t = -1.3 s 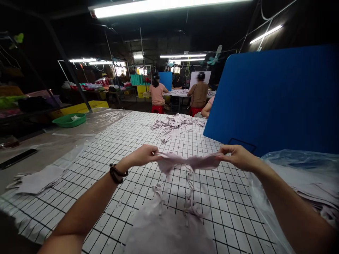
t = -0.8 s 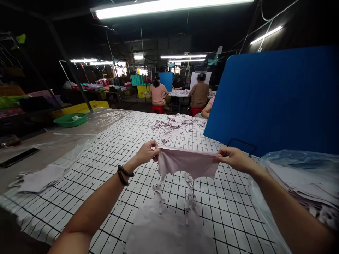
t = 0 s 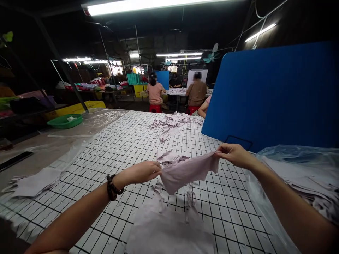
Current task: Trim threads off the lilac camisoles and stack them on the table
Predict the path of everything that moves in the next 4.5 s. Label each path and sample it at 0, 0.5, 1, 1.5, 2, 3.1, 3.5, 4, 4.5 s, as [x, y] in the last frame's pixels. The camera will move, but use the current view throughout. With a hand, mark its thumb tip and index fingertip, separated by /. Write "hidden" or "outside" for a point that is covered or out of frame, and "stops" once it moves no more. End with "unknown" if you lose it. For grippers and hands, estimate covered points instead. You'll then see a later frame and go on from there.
lilac camisole: [189, 171] [186, 169] [187, 153] [186, 157] [187, 168] [173, 238] [175, 237] [176, 230] [173, 231]
left hand: [163, 174]/[164, 178] [158, 162]/[153, 160] [166, 139]/[161, 143] [166, 153]/[162, 151] [164, 162]/[158, 160] [134, 242]/[137, 241] [134, 247]/[136, 247] [187, 247]/[193, 243] [200, 220]/[198, 211]
right hand: [215, 154]/[218, 157] [214, 154]/[218, 156] [215, 150]/[218, 146] [218, 148]/[213, 148] [225, 177]/[219, 176] outside outside [207, 192]/[205, 194] [193, 172]/[194, 172]

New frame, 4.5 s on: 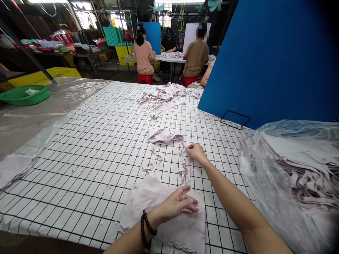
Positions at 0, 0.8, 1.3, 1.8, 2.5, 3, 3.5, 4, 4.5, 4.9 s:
lilac camisole: [165, 210] [166, 211] [165, 215] [168, 217] [167, 218] [168, 217] [166, 217] [164, 217] [162, 213] [156, 213]
left hand: [193, 199]/[190, 188] [193, 198]/[190, 188] [187, 201]/[186, 189] [181, 205]/[178, 197] [181, 204]/[177, 199] [181, 204]/[177, 202] [180, 206]/[181, 199] [166, 196]/[170, 190] [157, 192]/[161, 188] [157, 192]/[160, 188]
right hand: [186, 151]/[188, 150] [197, 144]/[193, 146] [189, 162]/[190, 164] [185, 196]/[185, 200] [180, 197]/[180, 201] [184, 201]/[186, 205] [193, 169]/[192, 168] [168, 160]/[169, 161] [158, 151]/[159, 150] [157, 138]/[158, 143]

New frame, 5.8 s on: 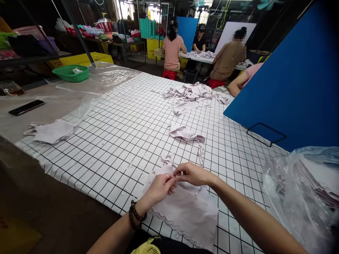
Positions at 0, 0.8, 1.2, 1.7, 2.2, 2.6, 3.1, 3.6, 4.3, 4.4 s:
lilac camisole: [183, 206] [181, 206] [181, 206] [184, 199] stops
lilac camisole: [186, 133] [186, 133] [186, 133] [187, 133] [188, 132] [192, 137] [184, 133] [191, 120] [189, 121] [188, 124]
left hand: [177, 178]/[177, 185] [170, 185]/[167, 182] [169, 184]/[167, 183] [170, 184]/[165, 176] [172, 147]/[175, 150] [190, 127]/[193, 129] [203, 116]/[202, 118] [235, 83]/[224, 87] [184, 98]/[179, 97] [179, 103]/[171, 102]
right hand: [176, 180]/[174, 179] [171, 179]/[172, 181] [172, 181]/[172, 183] [184, 148]/[181, 142] [200, 120]/[197, 123] [211, 127]/[206, 127] [219, 122]/[215, 117] [218, 119]/[207, 113] [230, 127]/[232, 130] [230, 131]/[233, 133]

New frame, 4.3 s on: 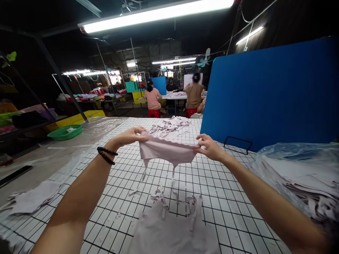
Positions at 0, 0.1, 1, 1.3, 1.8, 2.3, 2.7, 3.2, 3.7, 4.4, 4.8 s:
lilac camisole: [168, 152] [167, 154] [174, 159] [169, 157] [182, 166] [190, 150] [184, 136] [180, 189] [173, 246] outside [175, 252]
left hand: [148, 140]/[147, 139] [147, 143]/[143, 143] [147, 155]/[144, 154] [153, 135]/[152, 135] [174, 143]/[179, 144] [170, 165]/[171, 166] [160, 129]/[159, 130] [153, 180]/[155, 182] [132, 239]/[143, 234] outside/[144, 250] [145, 224]/[145, 214]
right hand: [194, 150]/[198, 152] [195, 153]/[200, 153] [199, 150]/[202, 148] [183, 167]/[182, 161] [173, 150]/[178, 147] [191, 125]/[194, 124] [205, 128]/[211, 127] [215, 199]/[216, 198] outside outside [217, 252]/[217, 247]

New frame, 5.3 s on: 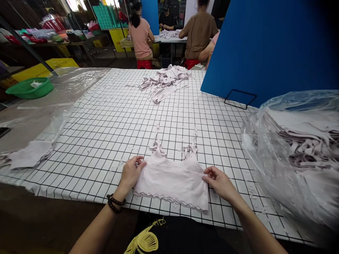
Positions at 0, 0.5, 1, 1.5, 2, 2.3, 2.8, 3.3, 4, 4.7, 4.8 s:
left hand: [144, 163]/[143, 158] [198, 177]/[199, 170] [197, 168]/[194, 161] [195, 167]/[194, 161] [184, 166]/[183, 159] [185, 162]/[187, 159] [184, 162]/[185, 165] [186, 173]/[182, 170] [186, 173]/[182, 172] [181, 172]/[182, 167] [171, 167]/[173, 164]
right hand: [204, 176]/[205, 174] [195, 137]/[198, 140] [196, 129]/[196, 129] [199, 128]/[199, 129] [190, 148]/[189, 150] [188, 158]/[188, 160] [186, 161]/[186, 162] [186, 168]/[186, 171] [192, 168]/[190, 168] [186, 143]/[187, 140] [171, 141]/[174, 143]

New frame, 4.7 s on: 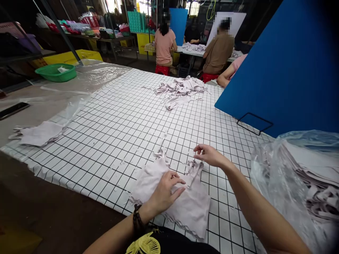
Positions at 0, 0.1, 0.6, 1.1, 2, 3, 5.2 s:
lilac camisole: [173, 197] [173, 197] [171, 197] [173, 196] [173, 196] [176, 196] [162, 165]
left hand: [184, 188]/[186, 183] [175, 180]/[177, 176] [161, 168]/[163, 163] [162, 168]/[163, 163] [161, 166]/[164, 169] [162, 178]/[161, 173] unknown
right hand: [193, 157]/[194, 154] [179, 151]/[181, 154] [157, 152]/[162, 153] [163, 140]/[164, 142] [164, 162]/[158, 158] [168, 173]/[169, 175] [179, 105]/[179, 105]

